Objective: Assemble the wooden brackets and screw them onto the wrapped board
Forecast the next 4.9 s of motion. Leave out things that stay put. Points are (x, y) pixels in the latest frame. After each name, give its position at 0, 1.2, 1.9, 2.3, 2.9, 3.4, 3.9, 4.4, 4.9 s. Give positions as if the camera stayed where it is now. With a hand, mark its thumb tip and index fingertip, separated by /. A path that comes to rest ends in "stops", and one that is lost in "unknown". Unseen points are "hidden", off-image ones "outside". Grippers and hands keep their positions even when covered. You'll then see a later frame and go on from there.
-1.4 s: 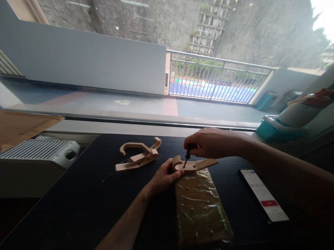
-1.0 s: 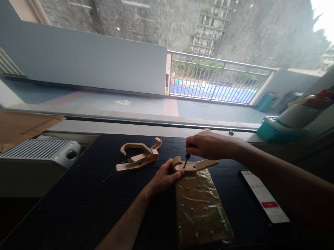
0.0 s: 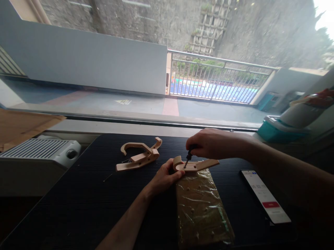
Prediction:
right hand: (192, 153)/(191, 155) (188, 152)/(191, 154) (187, 151)/(190, 153) (189, 152)/(192, 156) (192, 151)/(190, 155) (190, 152)/(189, 153) (187, 149)/(190, 151) (190, 150)/(192, 154) (191, 152)/(187, 154)

